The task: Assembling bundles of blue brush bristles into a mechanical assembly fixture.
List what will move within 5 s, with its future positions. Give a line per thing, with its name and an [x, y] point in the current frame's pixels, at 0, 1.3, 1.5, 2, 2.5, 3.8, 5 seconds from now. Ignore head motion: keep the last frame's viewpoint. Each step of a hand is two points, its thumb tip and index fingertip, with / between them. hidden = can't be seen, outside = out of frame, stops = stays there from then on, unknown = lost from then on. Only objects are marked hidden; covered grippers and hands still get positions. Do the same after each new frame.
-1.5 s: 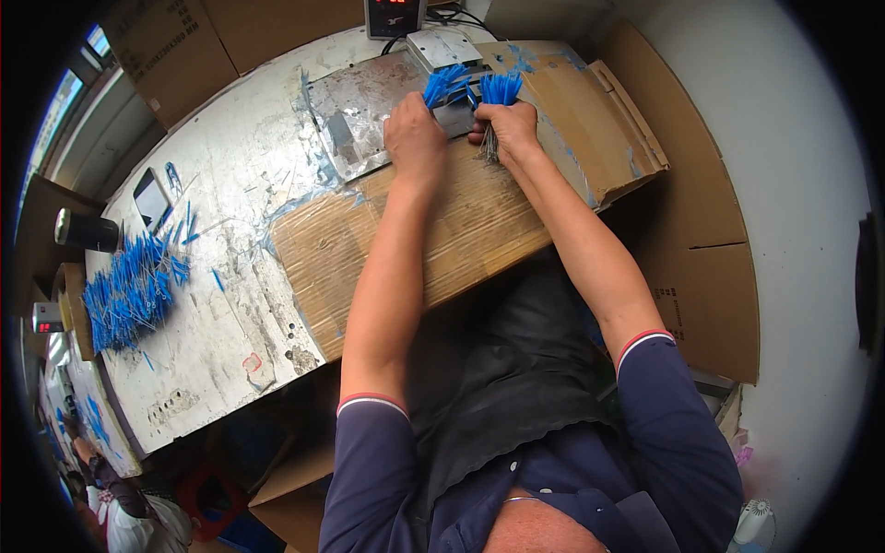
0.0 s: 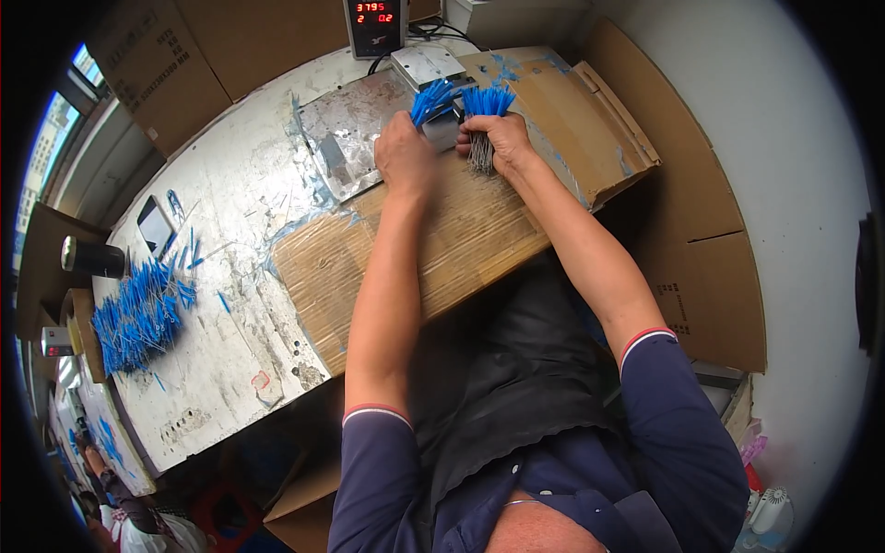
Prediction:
bundle of blue wire-stem brushes: [427, 105] [415, 104] [427, 106] [434, 111] [419, 108] [410, 148] [433, 141]
thick bundle of blue wire-stem brushes: [484, 116] [483, 113] [485, 116] [491, 120] [508, 120] [494, 116] [492, 115]
left hand: [414, 128]/[410, 123] [406, 123]/[401, 117] [415, 127]/[410, 121] [422, 132]/[418, 124] [414, 126]/[406, 126] [415, 155]/[408, 152] [417, 151]/[413, 148]
right hand: [464, 121]/[465, 124] [461, 122]/[464, 125] [465, 121]/[466, 123] [468, 121]/[469, 121] [482, 117]/[488, 117] [468, 110]/[473, 110] [469, 109]/[473, 110]

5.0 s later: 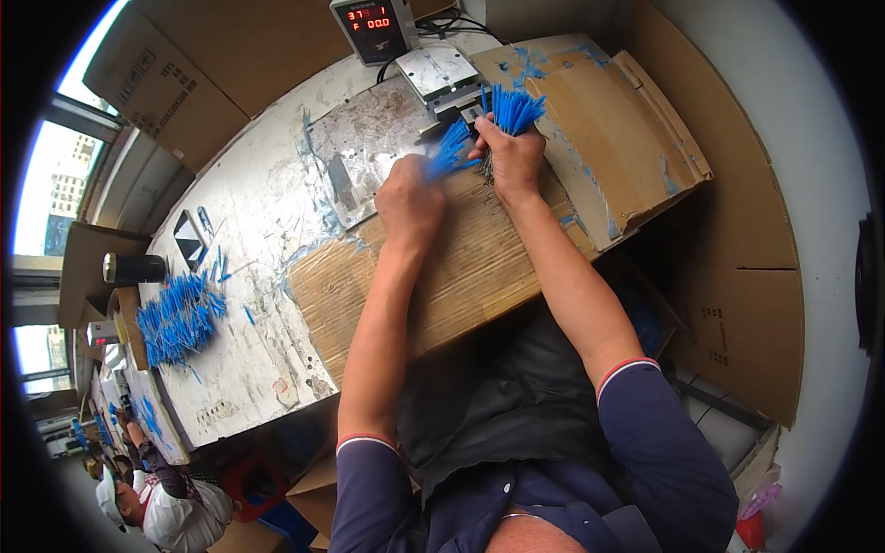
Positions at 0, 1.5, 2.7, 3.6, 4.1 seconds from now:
bundle of blue wire-stem brushes: [444, 156] [416, 151] [374, 131] [434, 121] [445, 124]
left hand: [427, 169]/[423, 166] [418, 167]/[413, 170] [393, 136]/[395, 135] [429, 143]/[421, 133] [431, 146]/[428, 136]
right hand: [481, 119]/[487, 120] [494, 116]/[496, 118] [478, 134]/[480, 130] [479, 135]/[483, 133] [482, 144]/[488, 137]

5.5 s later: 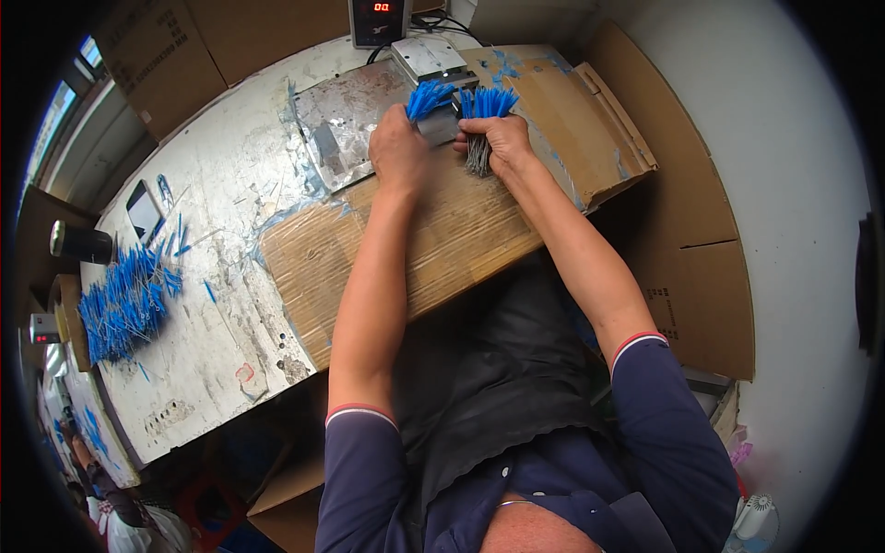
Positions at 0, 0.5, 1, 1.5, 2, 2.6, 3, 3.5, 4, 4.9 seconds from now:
bundle of blue wire-stem brushes: [425, 101] [428, 106] [410, 99] [422, 101] [427, 102] [399, 96] [400, 97] [422, 100] [431, 108] [419, 95]
thick bundle of blue wire-stem brushes: [484, 116] [487, 118] [476, 105] [481, 105] [495, 116] [484, 109] [480, 103] [485, 116] [480, 116] [468, 129]
left hand: [410, 123]/[407, 113] [412, 124]/[410, 116] [405, 122]/[397, 110] [408, 120]/[403, 110] [414, 121]/[409, 111] [395, 122]/[391, 114] [394, 118]/[387, 110] [412, 122]/[403, 110] [412, 126]/[409, 113] [421, 120]/[415, 106]
right hand: [461, 120]/[466, 122] [463, 122]/[466, 123] [456, 118]/[461, 120] [458, 109]/[463, 112] [468, 122]/[474, 121] [461, 124]/[467, 124] [457, 115]/[460, 116] [463, 120]/[467, 119] [459, 124]/[462, 123] [445, 135]/[450, 123]

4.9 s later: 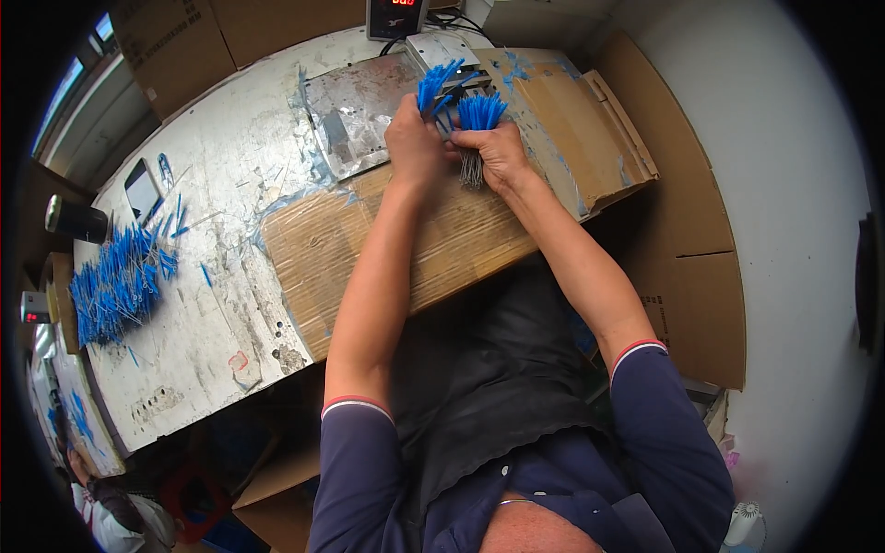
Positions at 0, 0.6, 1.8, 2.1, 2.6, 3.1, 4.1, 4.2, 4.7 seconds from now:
bundle of blue wire-stem brushes: [431, 88] [419, 88] [442, 95] [443, 99] [422, 87] [436, 93] [438, 90] [438, 90] [412, 84]
thick bundle of blue wire-stem brushes: [478, 126] [488, 105] [503, 119] [495, 114] [486, 102] [494, 112] [479, 126] [480, 126] [491, 104]
left hand: [432, 114]/[427, 100] [418, 109]/[414, 100] [423, 116]/[422, 106] [422, 119]/[421, 112] [411, 111]/[408, 103] [423, 117]/[416, 102] [437, 107]/[432, 102] [438, 107]/[432, 103] [413, 101]/[407, 101]
right hand: [455, 131]/[460, 119] [472, 114]/[475, 110] [475, 120]/[484, 119] [468, 123]/[476, 123] [462, 112]/[466, 114] [472, 114]/[475, 109] [453, 132]/[457, 125] [453, 133]/[456, 125] [468, 112]/[472, 113]

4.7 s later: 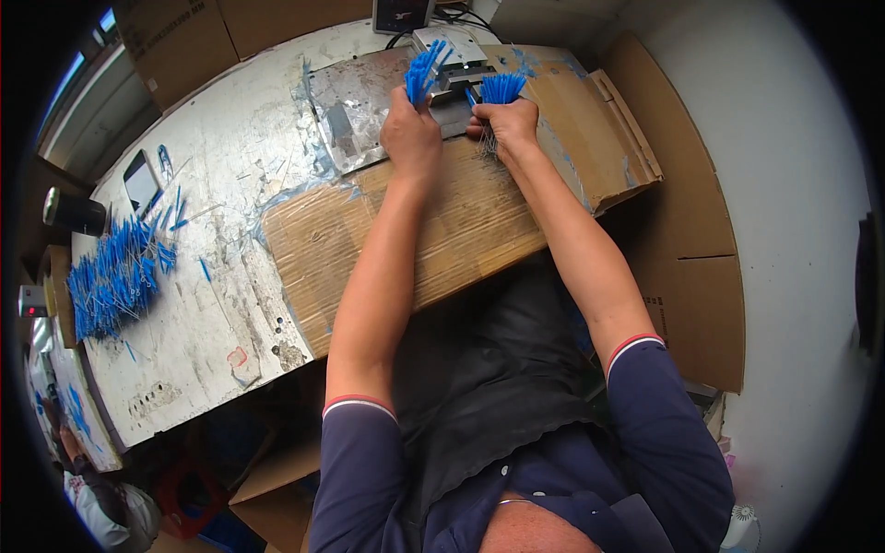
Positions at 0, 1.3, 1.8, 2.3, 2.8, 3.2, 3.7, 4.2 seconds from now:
bundle of blue wire-stem brushes: [419, 79] [441, 89] [412, 79] [445, 90] [447, 92] [424, 82] [434, 84] [445, 89]
thick bundle of blue wire-stem brushes: [498, 101] [506, 105] [504, 101] [504, 105] [504, 113] [504, 106] [505, 100] [512, 112]
left hand: [419, 96]/[414, 96] [423, 112]/[422, 104] [403, 106]/[400, 100] [428, 111]/[425, 98] [429, 113]/[427, 100] [413, 109]/[410, 101] [417, 106]/[414, 95] [427, 112]/[423, 96]

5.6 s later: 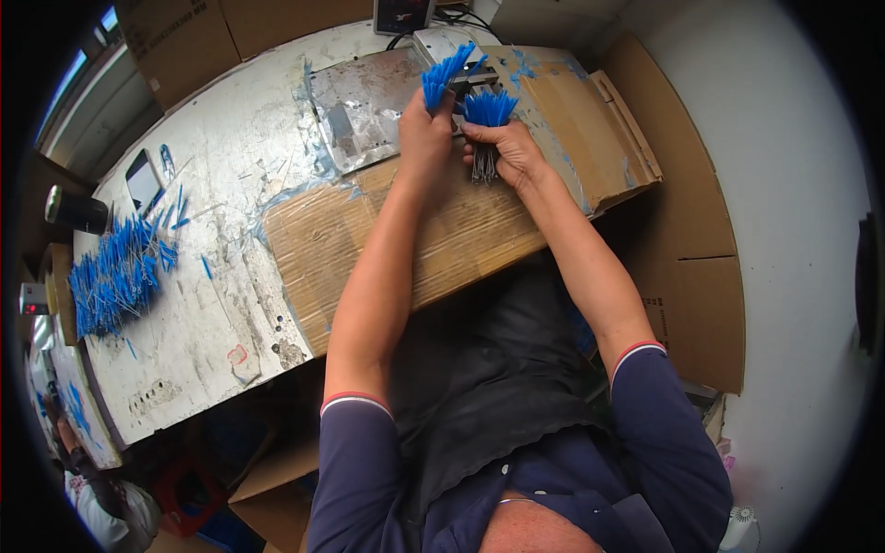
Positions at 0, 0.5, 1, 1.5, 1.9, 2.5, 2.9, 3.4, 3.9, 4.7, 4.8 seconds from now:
bundle of blue wire-stem brushes: [438, 83] [442, 84] [413, 79] [404, 79] [435, 81] [446, 87] [443, 85] [415, 75] [438, 82] stops
thick bundle of blue wire-stem brushes: [488, 123] [486, 125] [502, 117] [502, 100] [505, 104] [509, 114] [501, 111] [496, 100] [504, 110] [498, 105] [497, 103]
left hand: [451, 96]/[452, 98] [458, 94]/[459, 98] [426, 91]/[424, 93] [417, 92]/[415, 94] [428, 99]/[417, 96] [434, 108]/[426, 100] [432, 110]/[429, 101] [415, 93]/[403, 87] [426, 107]/[421, 98] [420, 111]/[418, 102] [418, 110]/[418, 104]
right hand: [465, 128]/[466, 127] [462, 132]/[464, 128] [473, 120]/[479, 117] [476, 105]/[481, 106] [483, 104]/[485, 106] [488, 113]/[489, 115] [481, 118]/[483, 120] [474, 107]/[475, 111] [481, 107]/[486, 107] [472, 115]/[478, 117] [472, 112]/[478, 114]

